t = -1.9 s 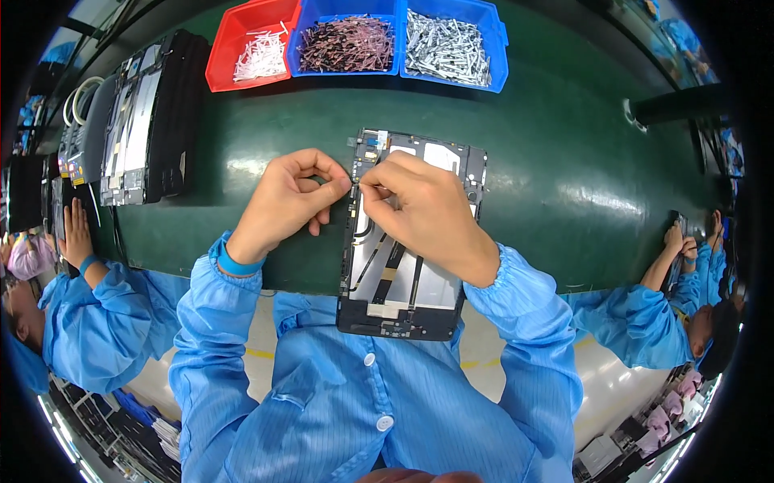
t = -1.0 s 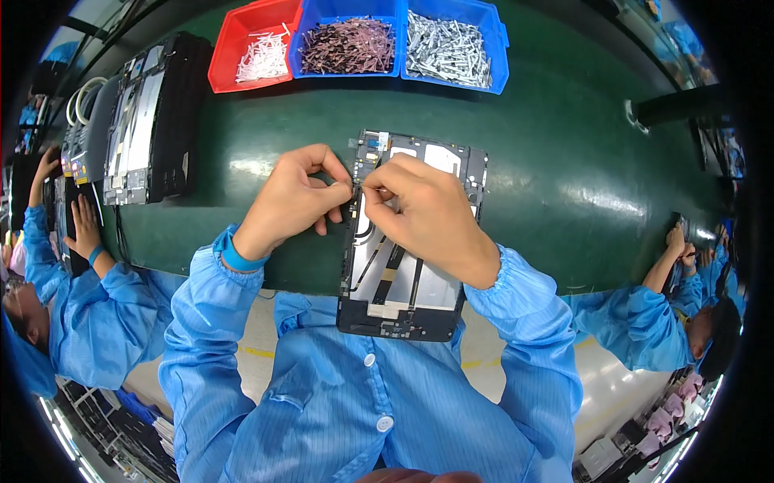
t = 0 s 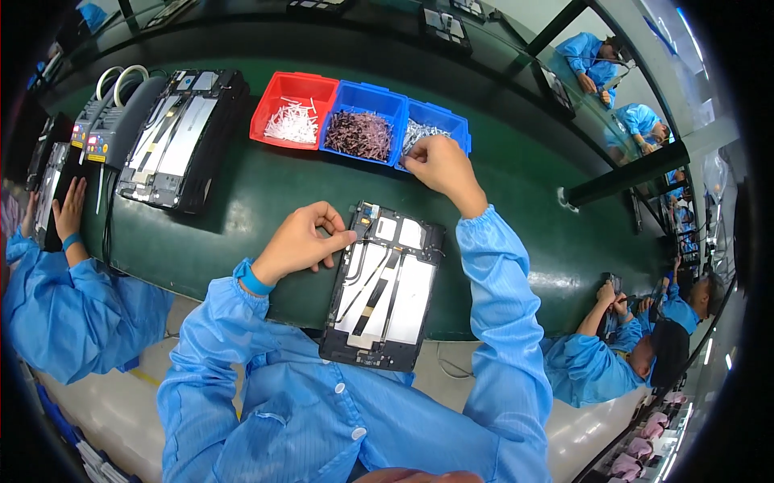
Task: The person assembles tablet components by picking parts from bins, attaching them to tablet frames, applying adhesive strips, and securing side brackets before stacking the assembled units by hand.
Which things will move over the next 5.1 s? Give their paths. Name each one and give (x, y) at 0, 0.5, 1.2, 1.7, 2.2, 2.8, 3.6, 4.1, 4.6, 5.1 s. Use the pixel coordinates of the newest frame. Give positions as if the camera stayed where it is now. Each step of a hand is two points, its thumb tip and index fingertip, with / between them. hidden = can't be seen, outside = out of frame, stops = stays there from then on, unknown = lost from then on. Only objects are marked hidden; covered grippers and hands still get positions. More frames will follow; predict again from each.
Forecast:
tablet frame on black foam pad: (385, 286) (385, 286) (385, 286) (385, 286) (387, 294) (367, 190) (356, 190) (355, 195) stops
small silver side bracket: hidden (390, 186) (367, 232) (422, 213) (425, 253) (423, 248) (386, 249) (386, 257) (390, 257) (394, 257)
left hand: (354, 237)/(339, 233) (349, 219)/(344, 220) (355, 216)/(358, 232) (291, 141)/(289, 133) (379, 280)/(379, 275) (352, 247)/(350, 190) (350, 240)/(339, 194) (351, 244)/(340, 197) (353, 244)/(343, 199) (352, 245)/(345, 213)
right hand: (411, 161)/(416, 157) (400, 193)/(402, 192) (375, 237)/(376, 233) (426, 210)/(424, 212) (429, 252)/(429, 252) (434, 247)/(433, 244) (392, 250)/(394, 249) (391, 256)/(399, 258) (394, 254)/(401, 258) (401, 243)/(399, 235)

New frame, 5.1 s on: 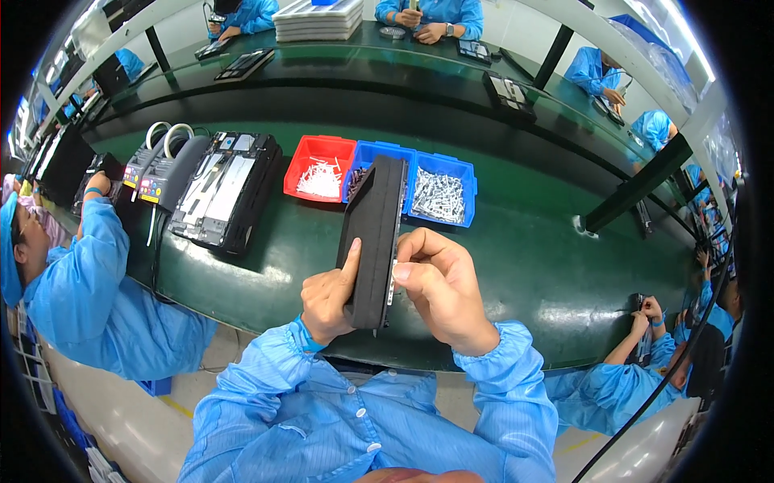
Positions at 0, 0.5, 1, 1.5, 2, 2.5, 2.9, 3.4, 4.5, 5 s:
tablet frame on black foam pad: (374, 242) (382, 250) (337, 232) (456, 275) (519, 263) (522, 243) stops
left hand: (370, 282)/(360, 253) (373, 293)/(366, 246) (350, 284)/(340, 260) (401, 353)/(389, 269) (436, 345)/(441, 282) (385, 316)/(386, 291) (383, 288)/(384, 264) (370, 183)/(371, 173) (383, 266)/(387, 257) (382, 280)/(387, 270)
right hand: (397, 270)/(396, 265) (403, 287)/(414, 261) (419, 266)/(433, 228) (487, 291)/(484, 272) (545, 275)/(545, 260) (542, 242)/(548, 238) (488, 239)/(548, 217) (491, 224)/(550, 212) (395, 278)/(399, 262) (392, 284)/(394, 277)

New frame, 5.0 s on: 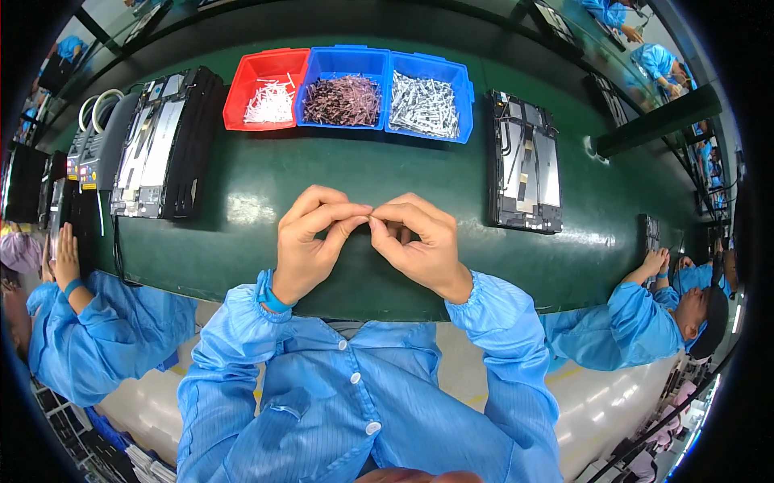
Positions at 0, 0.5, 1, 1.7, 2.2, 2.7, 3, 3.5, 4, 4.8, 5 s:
tablet frame on black foam pad: (608, 103) (608, 103) (608, 103) (608, 103) (584, 78) (565, 65) (568, 67) (569, 81) (566, 77) (561, 103) (480, 215)
thin dark adhesive strip: (369, 215) (369, 214) (374, 214) (383, 176) (381, 181) (382, 179) (386, 179) (390, 180) (390, 181) (328, 139) (310, 148)
left hand: (359, 218)/(365, 207) (360, 217)/(366, 210) (358, 215)/(363, 206) (365, 178)/(363, 175) (366, 185)/(364, 181) (370, 185)/(369, 183) (372, 184)/(370, 181) (373, 184)/(371, 182) (374, 185)/(371, 184) (316, 153)/(317, 149) (280, 165)/(289, 159)
right hand: (372, 223)/(374, 215) (373, 222)/(374, 217) (383, 221)/(387, 217) (574, 127)/(572, 122) (579, 101)/(600, 130) (587, 102)/(584, 105) (596, 88)/(587, 106) (589, 102)/(582, 101) (593, 99)/(586, 101) (612, 158)/(595, 149) (559, 262)/(553, 247)

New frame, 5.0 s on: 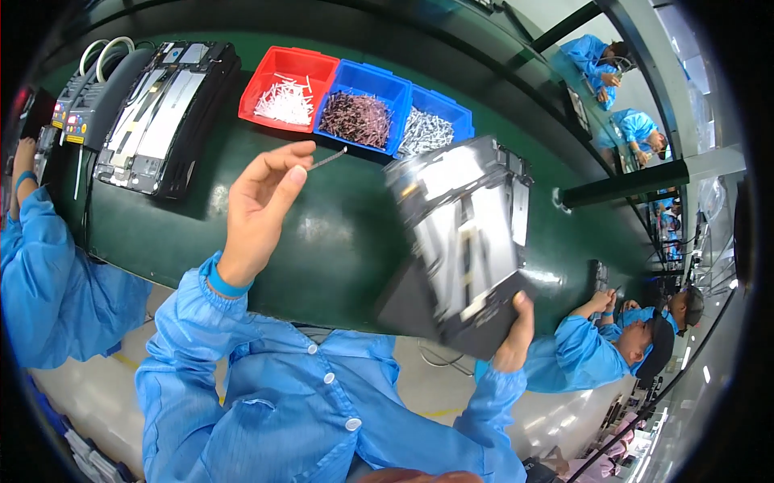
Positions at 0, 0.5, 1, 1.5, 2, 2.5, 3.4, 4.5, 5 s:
tablet frame on black foam pad: (460, 245) (382, 263) (385, 278) (357, 264) (352, 270) (357, 273) (362, 277) stops
thin dark adhesive strip: (327, 159) (317, 247) (325, 288) (312, 210) (336, 189) (369, 185) (351, 241) (327, 231) (326, 233)
left hand: (294, 170)/(302, 165) (305, 253)/(307, 248) (311, 287)/(311, 283) (305, 220)/(301, 217) (322, 198)/(316, 196) (353, 189)/(346, 187) (335, 242)/(337, 236) (317, 227)/(314, 225) (318, 232)/(313, 232)
right hand: (518, 293)/(513, 279) (465, 283)/(460, 280) (456, 276)/(446, 276) (408, 319)/(447, 271) (396, 342)/(413, 285) (375, 357)/(407, 300) (361, 251)/(361, 243) (342, 241)/(343, 237) (338, 244)/(343, 243)

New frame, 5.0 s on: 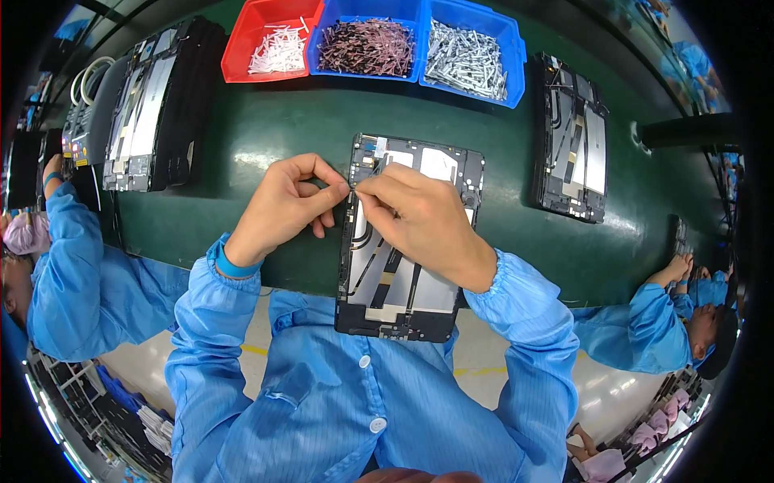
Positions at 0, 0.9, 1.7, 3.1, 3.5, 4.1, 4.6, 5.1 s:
small silver side bracket: hidden hidden hidden (381, 165) (387, 168) (392, 172) (446, 195) (450, 215)
left hand: (345, 189)/(340, 190) (343, 189)/(338, 187) (360, 186)/(349, 180) (373, 170)/(371, 168) (377, 174)/(378, 173) (326, 116)/(332, 121) (331, 200)/(313, 156) (403, 233)/(411, 234)
right hand: (367, 202)/(373, 200) (375, 200)/(379, 198) (426, 110)/(431, 111) (391, 174)/(392, 167) (393, 170)/(391, 164) (397, 180)/(405, 177) (451, 194)/(454, 193) (460, 212)/(463, 209)

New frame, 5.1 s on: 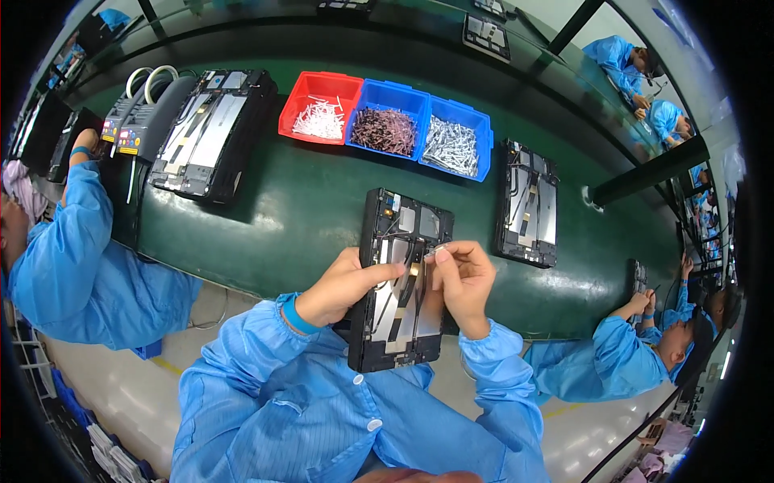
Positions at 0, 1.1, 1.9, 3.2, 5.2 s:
tablet frame on black foam pad: (403, 280) (367, 186) (373, 193) (376, 196) (368, 281)
small silver side bracket: (433, 255) (388, 239) (392, 249) (403, 248) hidden
left hand: (400, 264)/(405, 268) (360, 229)/(351, 190) (366, 235)/(357, 201) (371, 247)/(363, 221) (364, 234)/(367, 221)
right hand: (440, 252)/(443, 251) (393, 242)/(397, 234) (396, 250)/(404, 246) (402, 274)/(408, 211) (396, 306)/(385, 289)

